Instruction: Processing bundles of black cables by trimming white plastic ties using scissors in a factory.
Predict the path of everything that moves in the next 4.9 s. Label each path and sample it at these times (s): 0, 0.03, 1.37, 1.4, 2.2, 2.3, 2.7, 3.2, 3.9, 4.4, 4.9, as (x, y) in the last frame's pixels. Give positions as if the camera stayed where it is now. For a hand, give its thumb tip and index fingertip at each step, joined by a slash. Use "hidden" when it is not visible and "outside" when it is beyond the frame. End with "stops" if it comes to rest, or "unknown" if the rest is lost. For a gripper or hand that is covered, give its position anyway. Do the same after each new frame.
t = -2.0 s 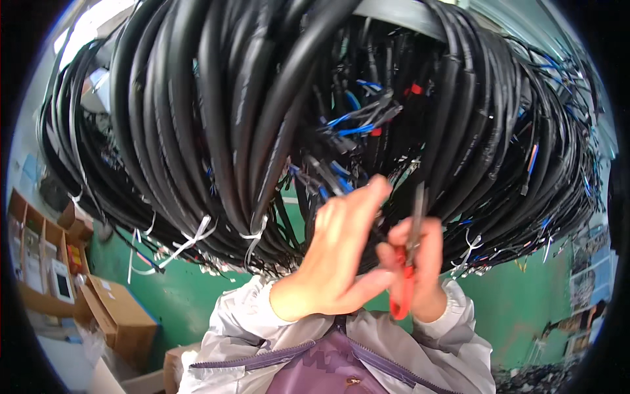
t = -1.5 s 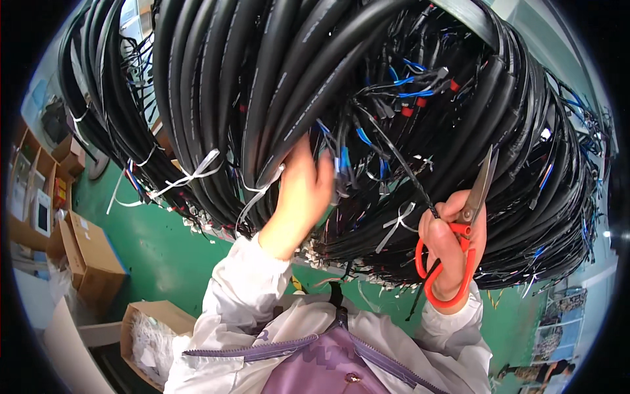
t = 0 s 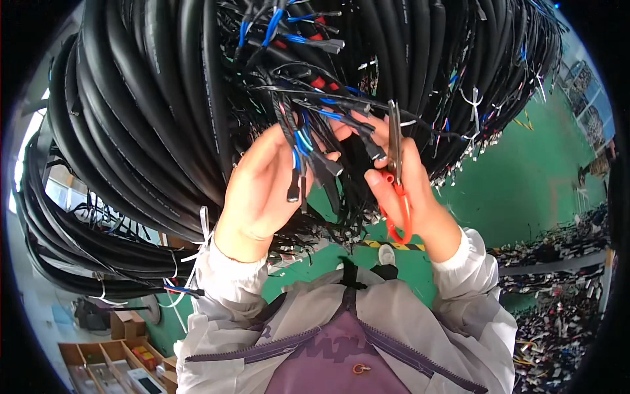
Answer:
red-handled scissors: (396, 179) (397, 179) (397, 159) (399, 156) (364, 166) (362, 161) (365, 158) (383, 157) (417, 222) (358, 181) (358, 177)
tied bundle of black cables: (202, 89) (201, 89) (184, 89) (181, 91) (182, 99) (179, 95) (171, 95) (181, 79) (181, 74) (172, 63) (175, 59)
left hand: (275, 119)/(321, 110) (274, 116)/(322, 106) (285, 103)/(345, 84) (285, 103)/(345, 85) (310, 155)/(329, 125) (305, 149)/(330, 125) (311, 131)/(326, 138) (295, 129)/(312, 147) (300, 129)/(323, 128) (291, 145)/(326, 130) (287, 148)/(320, 135)
right hand: (367, 175)/(380, 163) (369, 172)/(381, 161) (352, 160)/(367, 118) (351, 159)/(366, 115) (338, 172)/(349, 132) (336, 167)/(345, 130) (345, 143)/(340, 127) (349, 156)/(350, 139) (394, 222)/(386, 177) (349, 181)/(361, 155) (351, 181)/(359, 149)

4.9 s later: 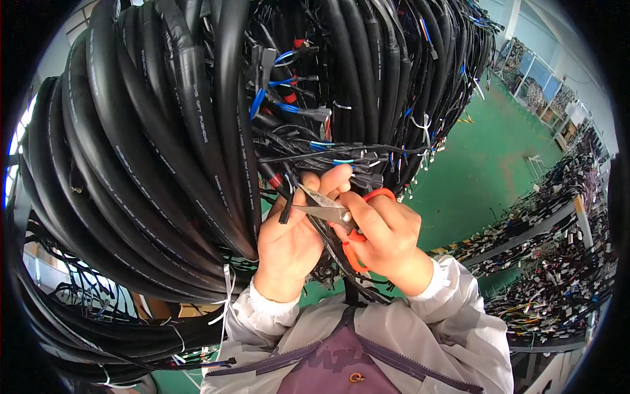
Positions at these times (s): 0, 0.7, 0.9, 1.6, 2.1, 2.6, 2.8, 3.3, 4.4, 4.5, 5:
red-handled scissors: (348, 219) (325, 263) (334, 252) (350, 227) (340, 215) (338, 213) (338, 213) (349, 215) (338, 222) (340, 219) (324, 257)
tied bundle of black cables: (207, 133) (156, 143) (168, 113) (195, 132) (190, 129) (186, 131) (187, 131) (188, 128) (186, 124) (187, 123) (156, 149)
left hand: (289, 207)/(313, 190) (256, 198)/(277, 187) (271, 189)/(286, 178) (277, 196)/(301, 191) (275, 194)/(302, 187) (277, 192)/(300, 193) (278, 191)/(300, 192) (274, 192)/(295, 201) (279, 197)/(304, 197) (283, 189)/(304, 190) (285, 214)/(270, 196)
right hand: (340, 223)/(346, 195) (334, 254)/(330, 226) (338, 259)/(339, 229) (348, 232)/(354, 213) (341, 216)/(348, 204) (341, 217)/(343, 199) (341, 217)/(342, 198) (343, 221)/(352, 210) (338, 222)/(346, 199) (335, 225)/(345, 202) (314, 271)/(330, 262)

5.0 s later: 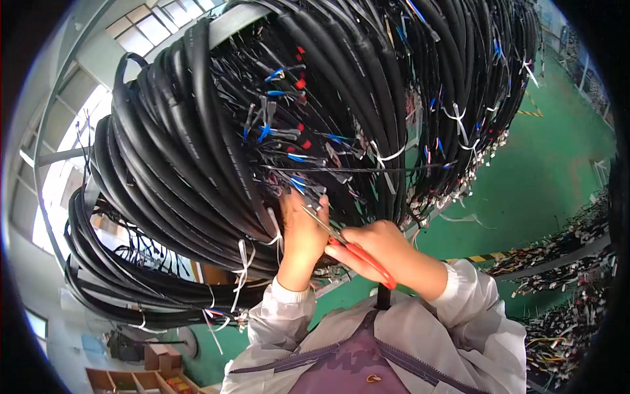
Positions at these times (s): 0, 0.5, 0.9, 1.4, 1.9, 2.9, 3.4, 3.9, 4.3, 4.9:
red-handled scissors: (345, 242) (331, 227) (296, 250) (258, 240) (261, 223) (262, 202) (286, 194) (302, 183) (295, 166) (294, 174)
tied bundle of black cables: (207, 143) (168, 169) (154, 188) (156, 189) (155, 190) (174, 177) (191, 168) (191, 140) (187, 137) (175, 149)
left hand: (321, 200)/(308, 182) (298, 276)/(282, 263) (286, 318)/(271, 315) (284, 321)/(274, 320) (272, 320)/(263, 322) (273, 304)/(262, 307) (280, 280)/(281, 270) (263, 216)/(253, 188) (255, 213)/(240, 196) (244, 226)/(241, 203)
right hand: (332, 254)/(351, 248) (319, 232)/(336, 233) (279, 259)/(263, 232) (237, 253)/(214, 216) (237, 241)/(215, 198) (226, 225)/(226, 177) (254, 219)/(256, 171) (267, 211)/(266, 157) (264, 203)/(255, 151) (269, 215)/(254, 165)

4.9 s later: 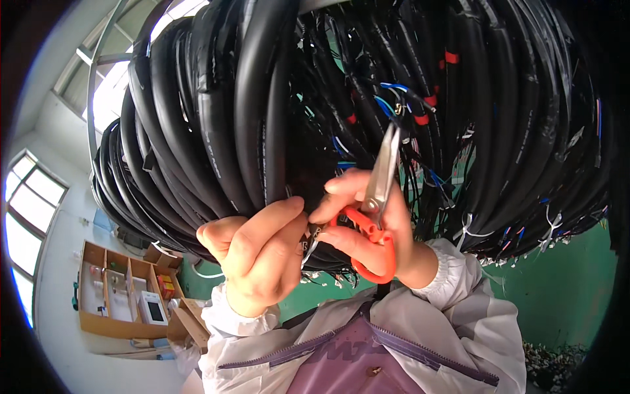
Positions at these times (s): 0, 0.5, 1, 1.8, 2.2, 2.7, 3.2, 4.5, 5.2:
red-handled scissors: (373, 212) (376, 207) (375, 224) (348, 227) (350, 229) (347, 232) (345, 230) (355, 222) (363, 234)
tied bundle of black cables: (241, 113) (242, 112) (233, 106) (233, 98) (225, 92) (230, 93) (227, 92) (250, 105) (239, 100)
left hand: (292, 232)/(299, 213) (302, 223)/(306, 202) (306, 217)/(304, 211) (313, 214)/(302, 205) (316, 216)/(301, 203) (313, 216)/(299, 201) (309, 219)/(301, 203) (307, 222)/(313, 204) (305, 225)/(305, 209)
right hand: (324, 238)/(333, 181) (333, 229)/(337, 172) (346, 235)/(355, 189) (346, 232)/(351, 203) (347, 230)/(353, 200) (347, 229)/(351, 210) (348, 227)/(352, 212) (333, 227)/(341, 221) (369, 229)/(366, 208)

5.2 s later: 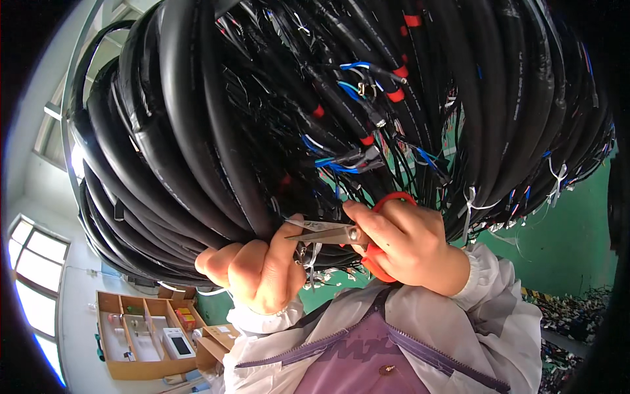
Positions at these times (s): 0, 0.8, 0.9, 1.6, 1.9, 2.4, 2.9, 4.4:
red-handled scissors: (356, 235) (379, 213) (380, 222) (365, 238) (358, 242) (361, 240) (359, 239) (353, 300)
tied bundle of black cables: (192, 128) (196, 126) (190, 129) (199, 129) (188, 128) (182, 125) (179, 124) (212, 177)
left hand: (293, 240)/(286, 226) (300, 241)/(286, 223) (300, 243)/(288, 222) (304, 243)/(302, 216) (299, 239)/(299, 221) (290, 237)/(294, 236) (304, 243)/(296, 230) (184, 283)/(192, 255)
right hand: (362, 228)/(353, 209) (362, 225)/(359, 197) (369, 224)/(357, 191) (358, 243)/(351, 215) (359, 241)/(353, 217) (364, 238)/(359, 213) (361, 234)/(359, 210) (338, 289)/(312, 280)

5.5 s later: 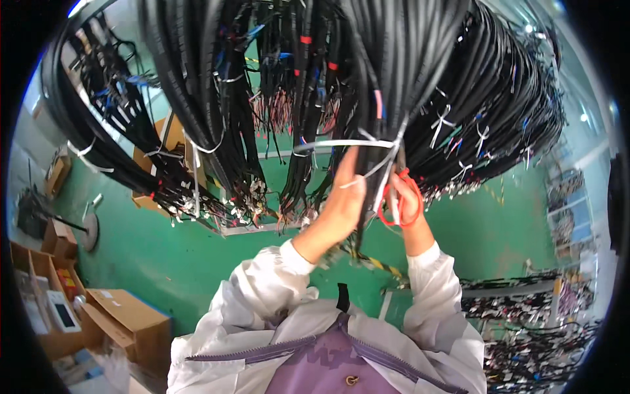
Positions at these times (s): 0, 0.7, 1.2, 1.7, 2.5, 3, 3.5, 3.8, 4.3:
red-handled scissors: (401, 189) (392, 141) (390, 131) (387, 130) (381, 121) (385, 122) (386, 137) (368, 149) (383, 142)
tied bundle of black cables: (394, 69) (430, 31) (437, 47) (421, 46) (414, 38) (412, 40) (406, 36) (411, 42) (423, 40)
left hand: (361, 180)/(357, 147) (361, 182)/(371, 170) (317, 65)/(341, 86) (313, 79)/(336, 91) (323, 74)/(344, 82) (331, 85)/(347, 82) (302, 97)/(312, 89) (293, 87)/(288, 59) (351, 76)/(348, 63)
right hand: (396, 176)/(384, 160) (389, 132)/(381, 115) (388, 126)/(384, 101) (377, 124)/(375, 104) (352, 108)/(358, 99) (357, 106)/(361, 101) (362, 115)/(373, 108) (366, 133)/(375, 124) (398, 127)/(403, 120)

